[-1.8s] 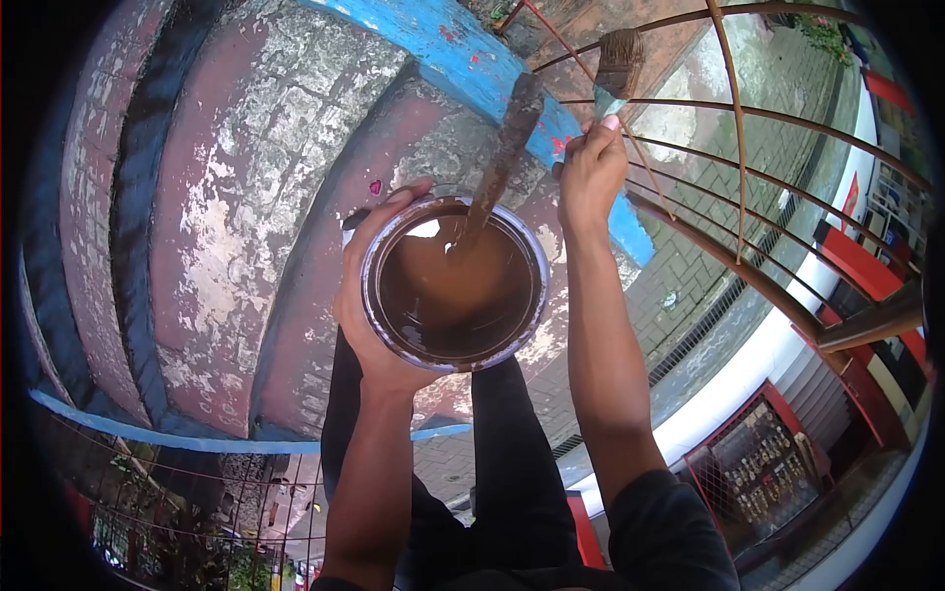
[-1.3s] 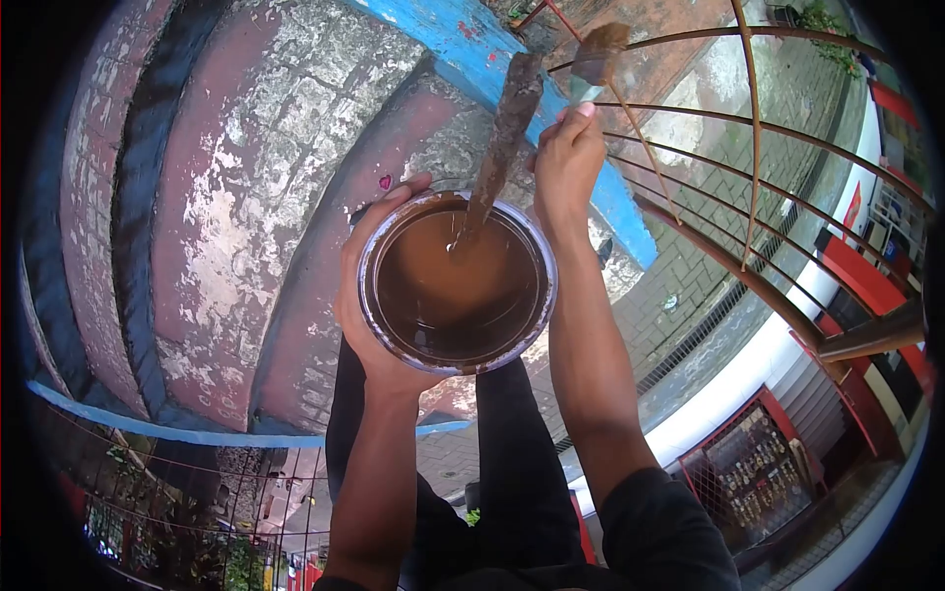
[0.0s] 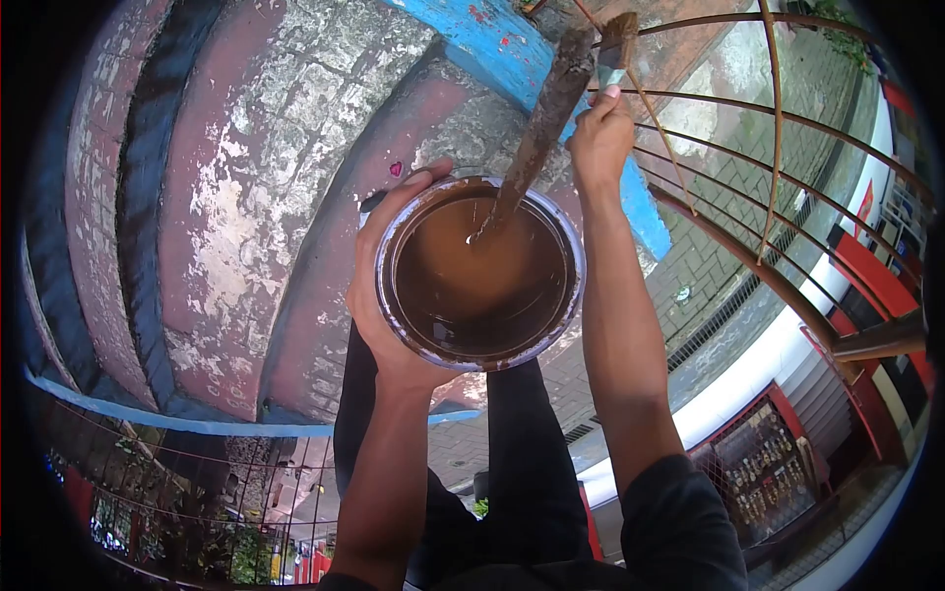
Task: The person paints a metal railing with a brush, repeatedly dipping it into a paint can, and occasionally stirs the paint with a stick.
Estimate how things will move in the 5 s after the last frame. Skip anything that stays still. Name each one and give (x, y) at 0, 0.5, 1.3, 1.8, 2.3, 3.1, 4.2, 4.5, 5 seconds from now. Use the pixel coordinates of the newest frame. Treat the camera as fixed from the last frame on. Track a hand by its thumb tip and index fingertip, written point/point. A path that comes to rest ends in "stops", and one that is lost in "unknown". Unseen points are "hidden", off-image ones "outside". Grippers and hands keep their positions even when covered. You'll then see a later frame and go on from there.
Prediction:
open can of brown paint with stirring stick: (480, 273) (475, 274) (484, 276) (499, 293) (481, 304) outside hidden hidden hidden
paintbrush with pale green handle: (611, 66) (608, 97) (639, 80) (684, 82) (680, 74) (666, 465) hidden hidden hidden
left hand: (520, 297)/(411, 177) (525, 311)/(408, 183) (530, 309)/(421, 187) (550, 332)/(438, 204) (536, 340)/(429, 224) outside unknown
right hand: (608, 87)/(586, 105) (615, 112)/(604, 136) (642, 101)/(615, 122) (682, 113)/(644, 130) (677, 121)/(642, 138) (680, 483)/(660, 471) unknown

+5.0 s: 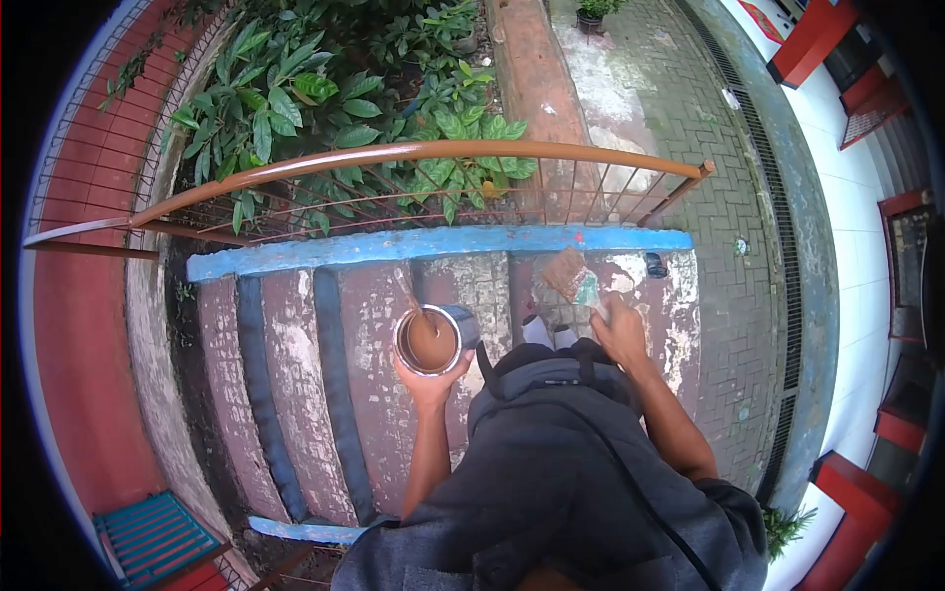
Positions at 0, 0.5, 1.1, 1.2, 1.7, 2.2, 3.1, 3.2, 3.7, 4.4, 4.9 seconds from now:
open can of brown paint with stirring stick: (436, 338) (481, 310) (503, 267) (503, 271) (495, 280) (499, 276) (513, 263) (513, 263) (516, 263) stops
paintbrush with pale green handle: (582, 288) (566, 285) (530, 213) (528, 210) (519, 207) (518, 217) (535, 219) (530, 217) (517, 224) (536, 214) (532, 220)
left hand: (466, 353)/(407, 328) (512, 323)/(457, 293) (523, 279)/(483, 257) (523, 283)/(484, 261) (514, 291)/(476, 272) (518, 286)/(482, 266) (531, 278)/(500, 250) unknown
right hand: (594, 313)/(604, 304) (578, 303)/(582, 296) (526, 230)/(533, 226) (524, 226)/(529, 222) (513, 224)/(517, 220) (513, 233)/(518, 229) (536, 230)/(541, 231) (532, 229)/(536, 230) (523, 235)/(527, 234) (536, 225)/(540, 226) (527, 229)/(531, 234)

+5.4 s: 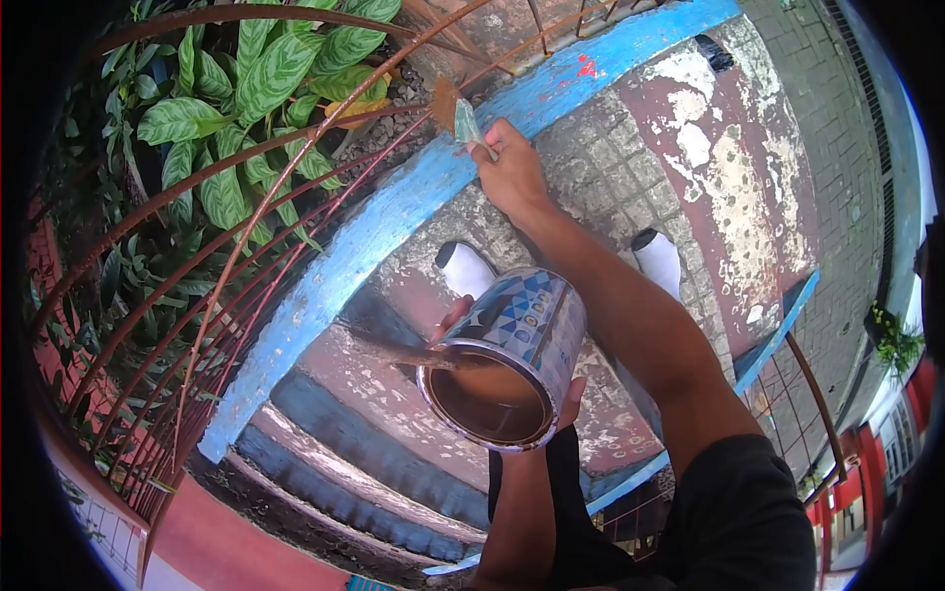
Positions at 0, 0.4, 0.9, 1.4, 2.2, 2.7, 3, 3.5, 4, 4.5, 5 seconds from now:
open can of brown paint with stirring stick: (502, 359) (494, 369) (471, 379) (477, 374) (493, 366) (485, 364) (482, 368) (481, 389) (516, 394) (524, 384) (522, 379)
paintbrush with pale green handle: (462, 120) (416, 167) (450, 118) (415, 166) (408, 175) (437, 137) (446, 127) (401, 195) (439, 139) (408, 176) (412, 146)
left hand: (587, 379)/(436, 325) (580, 385)/(433, 329) (555, 399)/(410, 345) (562, 394)/(424, 338) (581, 384)/(434, 330) (568, 383)/(424, 329) (566, 384)/(420, 340) (553, 393)/(432, 362) (575, 388)/(480, 371) (541, 377)/(488, 370) (535, 374)/(488, 367)
right hand: (466, 148)/(486, 150) (452, 185)/(461, 178) (476, 155)/(486, 148) (452, 191)/(464, 185) (450, 196)/(458, 187) (470, 163)/(486, 158) (471, 155)/(491, 156) (442, 209)/(456, 201) (464, 161)/(485, 157) (430, 199)/(453, 197) (442, 167)/(470, 160)

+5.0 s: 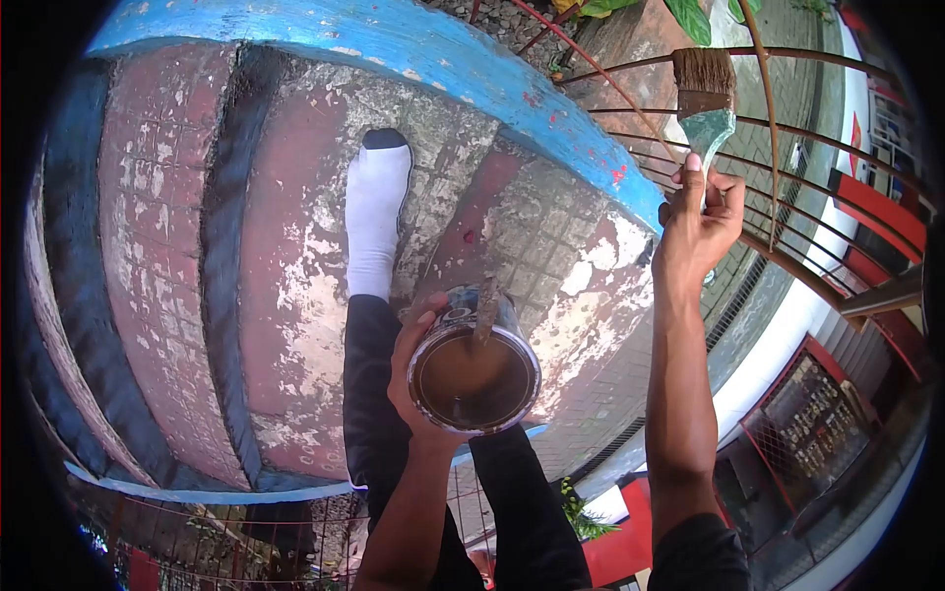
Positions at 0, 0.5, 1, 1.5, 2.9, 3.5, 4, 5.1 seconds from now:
paintbrush with pale green handle: (706, 123) (716, 121) (716, 103) (725, 148) (670, 98) (713, 113) (650, 61) (669, 114)
right hand: (694, 155)/(701, 180) (700, 150)/(704, 179) (698, 136)/(702, 168) (710, 174)/(715, 201) (661, 139)/(673, 169) (700, 142)/(707, 175) (637, 110)/(654, 141) (664, 144)/(675, 166)

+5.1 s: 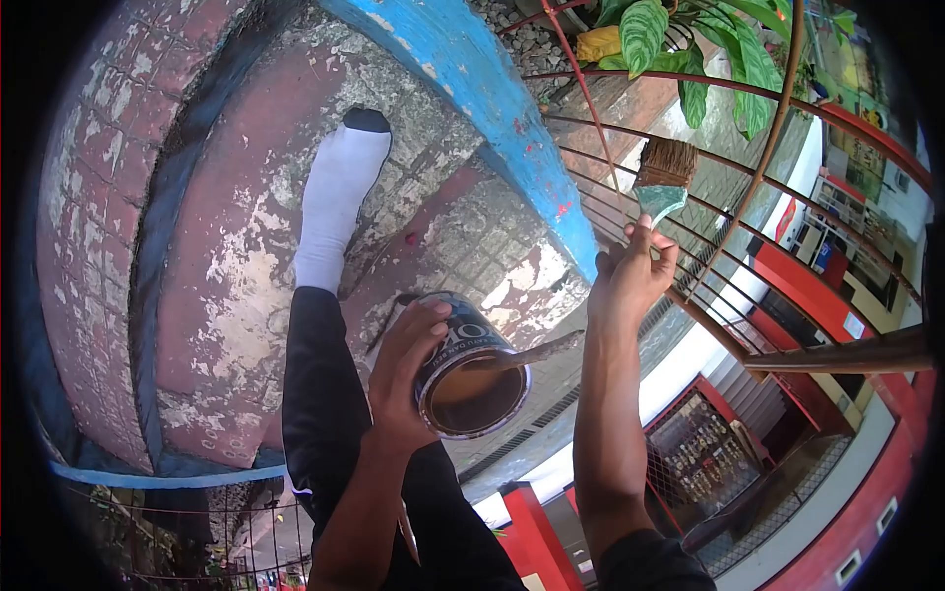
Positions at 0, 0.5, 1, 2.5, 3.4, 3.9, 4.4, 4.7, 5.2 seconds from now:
open can of brown paint with stirring stick: (467, 371) (459, 373) (444, 366) (459, 382) (474, 383) (482, 391) (473, 410) (516, 514) hidden
paintbrush with pale green handle: (660, 194) (652, 167) (625, 199) (614, 167) (649, 191) (679, 214) (680, 244) (609, 382) outside
left hand: (488, 383)/(444, 326) (481, 383)/(433, 329) (474, 378)/(419, 321) (480, 395)/(435, 332) (483, 387)/(463, 338) (492, 400)/(475, 350) (492, 427)/(455, 366) (540, 516)/(503, 489) unknown
right hand: (648, 216)/(650, 236) (630, 186)/(633, 208) (613, 211)/(612, 230) (590, 187)/(593, 204) (631, 214)/(627, 231) (660, 231)/(652, 247) (662, 262)/(653, 277) (599, 412)/(594, 421) outside

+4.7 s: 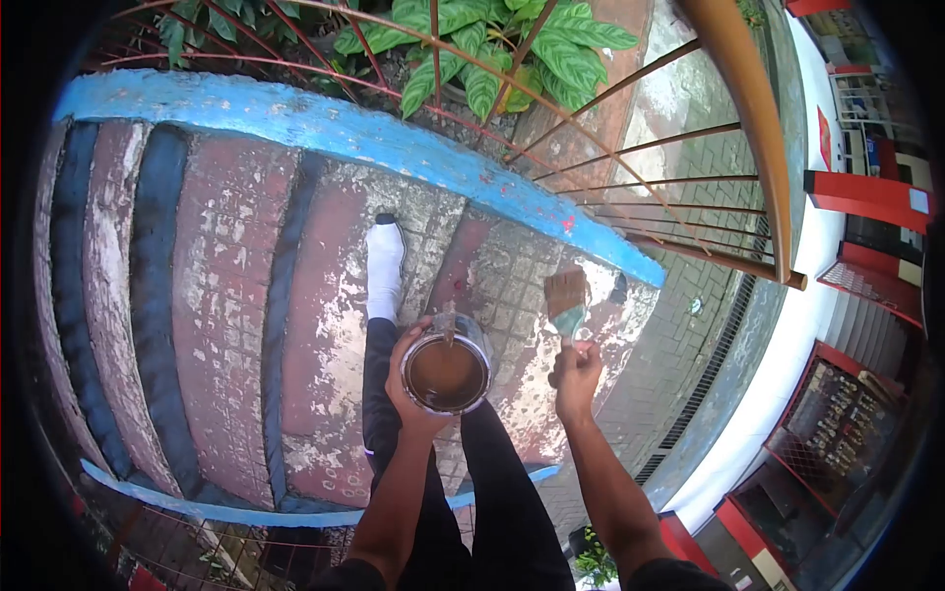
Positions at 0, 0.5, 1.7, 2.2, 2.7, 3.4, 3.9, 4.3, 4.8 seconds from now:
open can of brown paint with stirring stick: (446, 366) outside hidden hidden hidden hidden hidden hidden hidden
paintbrush with pale green handle: (567, 313) (752, 514) hidden hidden hidden hidden hidden hidden hidden
left hand: (482, 387)/(418, 332) outside/(245, 559) unknown
right hand: (568, 339)/(570, 349) (697, 562)/(682, 571) unknown

